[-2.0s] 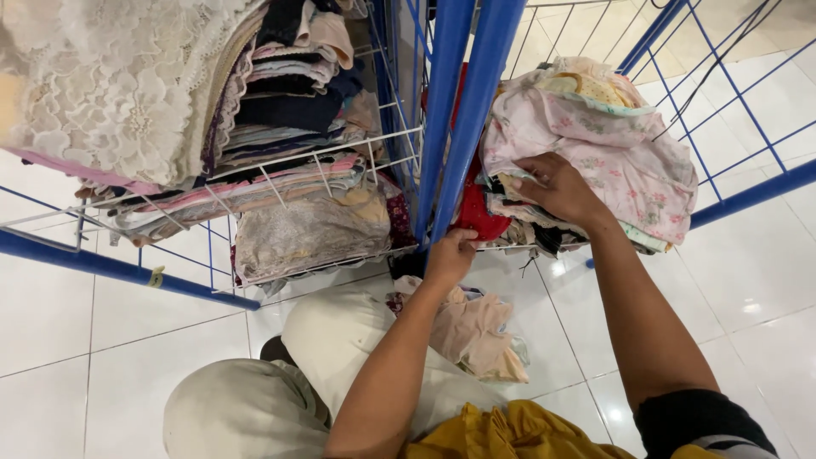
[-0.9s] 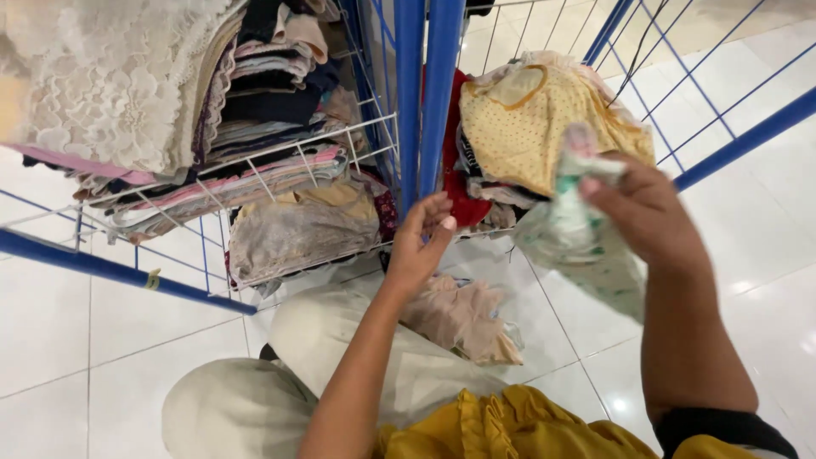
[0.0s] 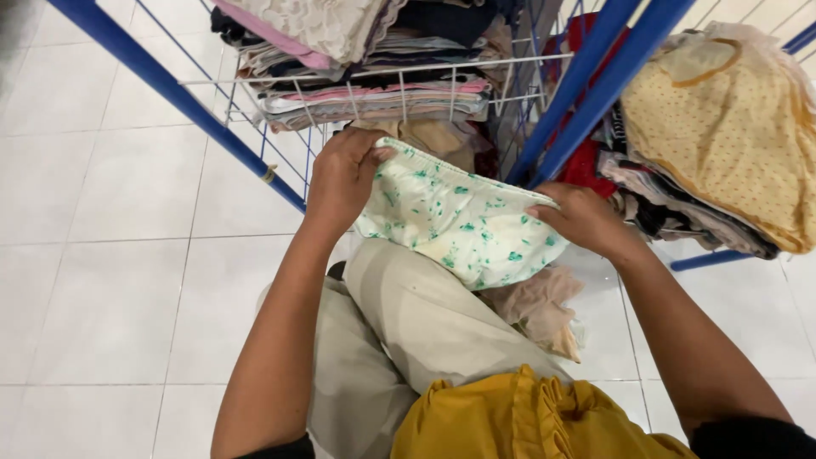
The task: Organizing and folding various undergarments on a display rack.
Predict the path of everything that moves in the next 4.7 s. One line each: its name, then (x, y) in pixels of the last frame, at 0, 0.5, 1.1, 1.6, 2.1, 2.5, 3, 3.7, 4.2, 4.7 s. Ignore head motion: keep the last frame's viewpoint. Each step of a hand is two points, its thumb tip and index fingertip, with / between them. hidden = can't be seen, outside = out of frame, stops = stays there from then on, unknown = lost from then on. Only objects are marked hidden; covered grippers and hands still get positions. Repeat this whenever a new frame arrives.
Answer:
pink floral and green-print underwear bunch: (459, 219) (432, 218) (405, 206) (390, 200) (403, 162) stops
yellow dotted and beige underwear bunch: (720, 128) (720, 128) (720, 128) (720, 128) (720, 128) (720, 128) (732, 136) stops
left hand: (385, 150)/(384, 138) (321, 199)/(333, 190) (339, 181)/(341, 170) (340, 224)/(343, 228) (377, 194)/(389, 183) (573, 259)/(586, 241) (526, 248)/(534, 245) (546, 229)/(555, 225) stops
right hand: (530, 213)/(531, 199) (490, 207)/(489, 201) (460, 161)/(462, 152) (456, 230)/(459, 223) (489, 269)/(489, 243) (638, 189)/(671, 162) (645, 144)/(643, 158) (679, 131)/(667, 144) (652, 141)/(652, 134) (653, 141)/(645, 144)

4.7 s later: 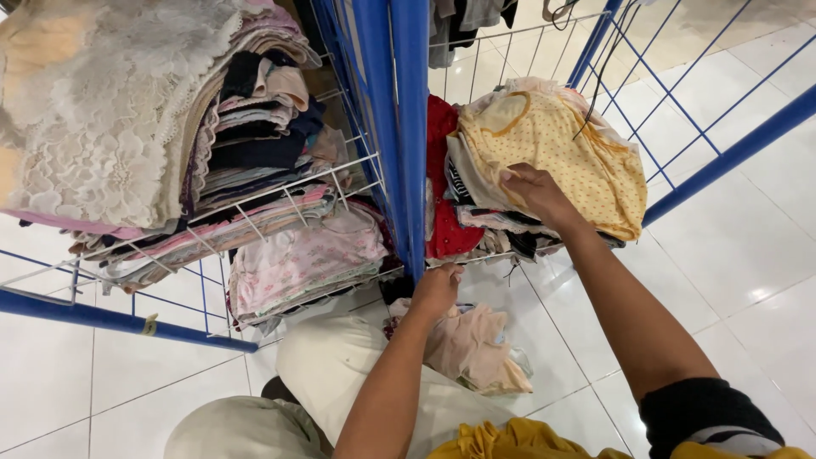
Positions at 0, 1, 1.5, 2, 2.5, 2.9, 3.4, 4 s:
yellow dotted and beige underwear bunch: (558, 156) (553, 156) (559, 153) (587, 154) (471, 380) (393, 326) (314, 316) (279, 279)
left hand: (454, 276)/(461, 270) (447, 266)/(454, 262) (446, 271)/(452, 263) (440, 236)/(439, 217) (474, 345)/(466, 288) (368, 298)/(372, 279) (242, 315)/(241, 298) (211, 290)/(199, 279)
right hand: (504, 178)/(501, 180) (472, 215)/(475, 186) (535, 144)/(529, 152) (658, 102)/(649, 101) (457, 318)/(446, 314) (435, 306)/(434, 272) (413, 291)/(411, 275) (360, 251)/(360, 233)

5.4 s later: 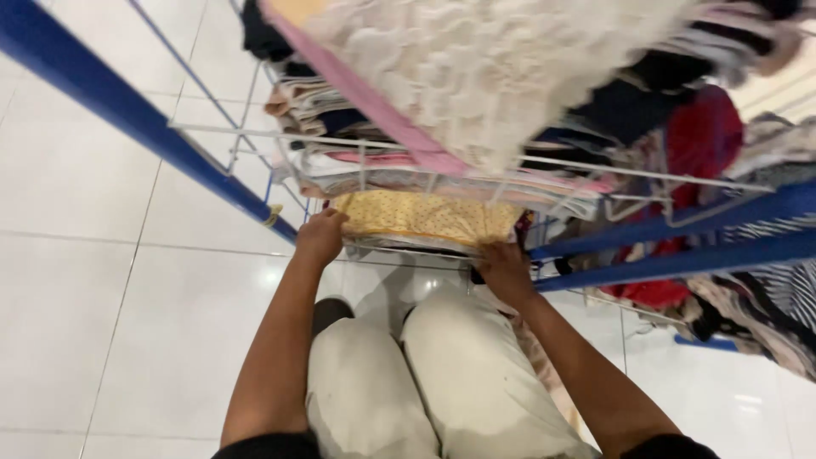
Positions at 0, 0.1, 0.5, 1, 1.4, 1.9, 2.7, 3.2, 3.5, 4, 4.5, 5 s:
yellow dotted and beige underwear bunch: (427, 217) (445, 192) stops
pale pink underwear: (542, 370) (542, 370) (542, 370) (542, 370) (542, 370) (542, 370) (537, 323) (559, 320) (570, 323) (538, 303) (544, 272) (509, 312)
left hand: (336, 227)/(345, 218) (339, 227)/(356, 211) (524, 293)/(554, 272) (574, 314)/(586, 304) (575, 278)/(588, 274) (568, 270)/(583, 263) (530, 294)/(519, 284) (553, 318)/(551, 276) (566, 280)/(557, 251) (493, 242)/(502, 245) (447, 222)/(452, 227) (465, 250)/(470, 246)
right hand: (482, 266)/(483, 245) (478, 283)/(481, 252) (595, 338)/(595, 325) (680, 275)/(738, 236) (695, 235)/(713, 217) (716, 237)/(741, 224) (503, 366)/(528, 326) (567, 310)/(570, 316) (590, 316)/(577, 297) (585, 301)/(568, 276) (628, 283)/(623, 269) (468, 397)/(458, 375)

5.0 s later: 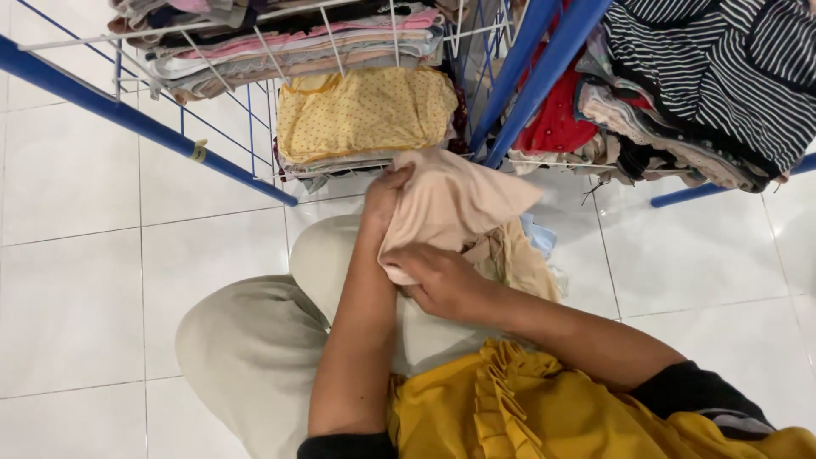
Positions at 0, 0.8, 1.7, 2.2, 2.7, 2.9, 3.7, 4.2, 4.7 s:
pale pink underwear: (446, 204) (319, 145) (331, 145) (355, 169) (357, 148) (387, 148) (381, 157) (406, 158) (546, 219)
maroon floral underwear: (440, 236) (440, 236) (440, 236) (447, 230) (482, 215) (487, 206) (479, 225) (511, 235) (629, 218)
black underwear with pink print: hidden (450, 172) (477, 172) (531, 185) stops
peach underwear: (523, 259) (523, 259) (523, 259) (523, 259) (525, 237) (529, 211) (615, 283) stops
left hand: (408, 165)/(415, 161) (284, 144)/(278, 120) (310, 150)/(300, 120) (330, 164)/(318, 137) (355, 150)/(351, 128) (372, 141)/(367, 116) (365, 155)/(359, 126) (408, 166)/(406, 135) (537, 225)/(541, 190)
right hand: (407, 278)/(389, 257) (457, 188)/(459, 176) (525, 198)/(523, 192) (471, 229)/(466, 214) (545, 200)/(543, 190) (554, 191)/(552, 179) (508, 236)/(532, 218) (562, 225)/(557, 222) (706, 186)/(679, 175)

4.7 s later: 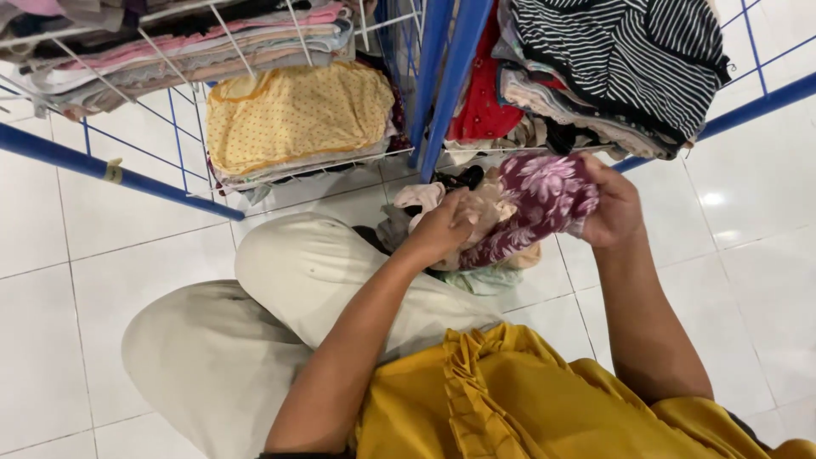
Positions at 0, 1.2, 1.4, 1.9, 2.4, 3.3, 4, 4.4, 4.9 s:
pale pink underwear: (478, 214) (442, 230) stops
maroon floral underwear: (538, 201) (444, 162) (415, 167) (436, 205) (391, 263) (358, 169) (307, 152) (314, 165) (320, 177)
left hand: (471, 222)/(470, 188) (370, 183)/(359, 171) (289, 182)/(277, 182) (351, 205)/(366, 222) (400, 223)/(407, 210) (204, 209)/(205, 190) (186, 145)/(192, 142) (213, 151)/(197, 136) (232, 217)/(241, 203)
right hand: (598, 165)/(575, 158) (504, 93)/(515, 85) (502, 92)/(514, 85) (411, 183)/(409, 173) (402, 257)/(386, 227) (493, 136)/(488, 127) (405, 80)/(399, 80) (431, 101)/(421, 95) (409, 173)/(396, 157)

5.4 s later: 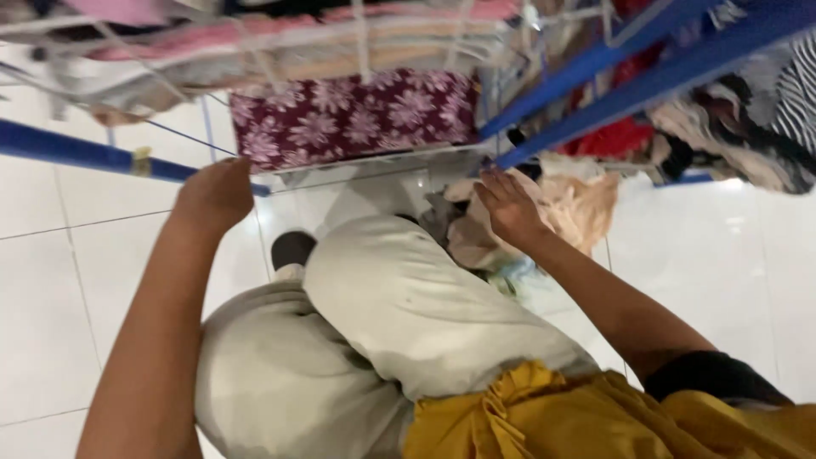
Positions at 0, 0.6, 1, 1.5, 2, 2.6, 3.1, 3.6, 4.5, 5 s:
pale pink underwear: (482, 229) (482, 229) (518, 203) (522, 206) (549, 209) (605, 271) (596, 248) (599, 234) (573, 254) (546, 240)
left hand: (241, 186)/(249, 180) (537, 250)/(540, 236) (499, 241)/(495, 231) (507, 224)/(508, 214) (515, 213)/(519, 200) (605, 228)/(594, 219) (554, 216)/(541, 209) (508, 203)/(520, 179) (565, 234)/(580, 216) (551, 208)/(560, 194)
right hand: (499, 203)/(486, 181) (510, 254)/(515, 255) (534, 227)/(534, 229) (526, 227)/(530, 231) (603, 195)/(600, 185) (618, 227)/(603, 226) (632, 244)/(629, 231) (660, 232)/(657, 214) (608, 212)/(608, 175) (543, 229)/(551, 200)

